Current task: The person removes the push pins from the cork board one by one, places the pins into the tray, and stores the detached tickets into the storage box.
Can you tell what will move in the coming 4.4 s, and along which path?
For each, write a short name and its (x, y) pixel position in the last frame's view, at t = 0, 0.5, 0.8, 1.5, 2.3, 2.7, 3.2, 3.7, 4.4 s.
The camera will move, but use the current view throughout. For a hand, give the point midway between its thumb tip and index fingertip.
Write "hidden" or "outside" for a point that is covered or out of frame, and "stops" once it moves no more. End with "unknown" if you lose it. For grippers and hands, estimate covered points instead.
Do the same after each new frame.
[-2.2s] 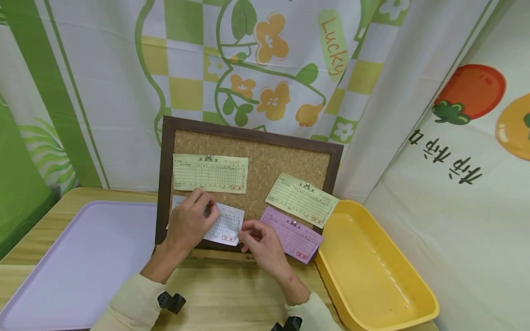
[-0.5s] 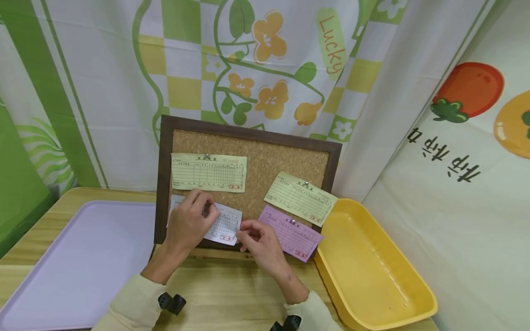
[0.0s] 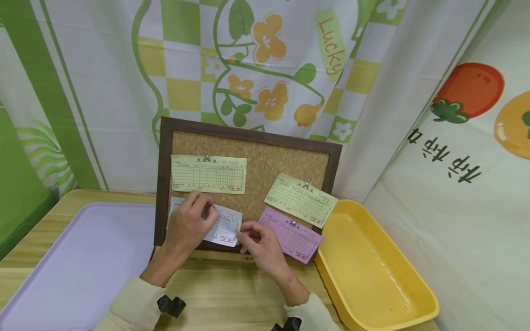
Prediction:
white paper ticket: (214, 225) (214, 225) (213, 226) (214, 226) (217, 233) (219, 236) (221, 234) (225, 233) (245, 237)
left hand: (215, 205) (215, 206) (214, 206) (216, 209) (216, 219) (216, 225) (212, 227) (198, 232) (167, 240)
right hand: (240, 232) (241, 232) (242, 232) (244, 233) (249, 236) (252, 237) (256, 238) (262, 238) (283, 243)

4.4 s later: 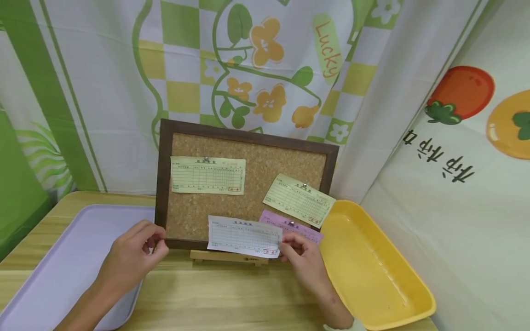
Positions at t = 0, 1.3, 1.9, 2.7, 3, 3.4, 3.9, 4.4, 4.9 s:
white paper ticket: (244, 237) (321, 234) (337, 240) (349, 248) (346, 252) (342, 256) (347, 269) stops
left hand: (167, 240) (129, 252) (128, 256) (126, 264) (127, 267) (125, 270) (126, 270) (144, 257) (164, 233)
right hand: (282, 243) (356, 244) (371, 249) (382, 259) (380, 262) (371, 263) (368, 258) (347, 251) (309, 235)

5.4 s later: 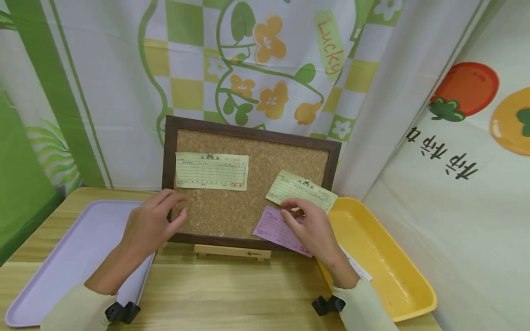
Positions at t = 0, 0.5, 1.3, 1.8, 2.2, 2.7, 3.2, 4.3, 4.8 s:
left hand: (191, 204) (206, 180) (215, 158) stops
right hand: (285, 209) (271, 194) (259, 186) (256, 185) (254, 182) (260, 177) (253, 175) (253, 171) (247, 188)

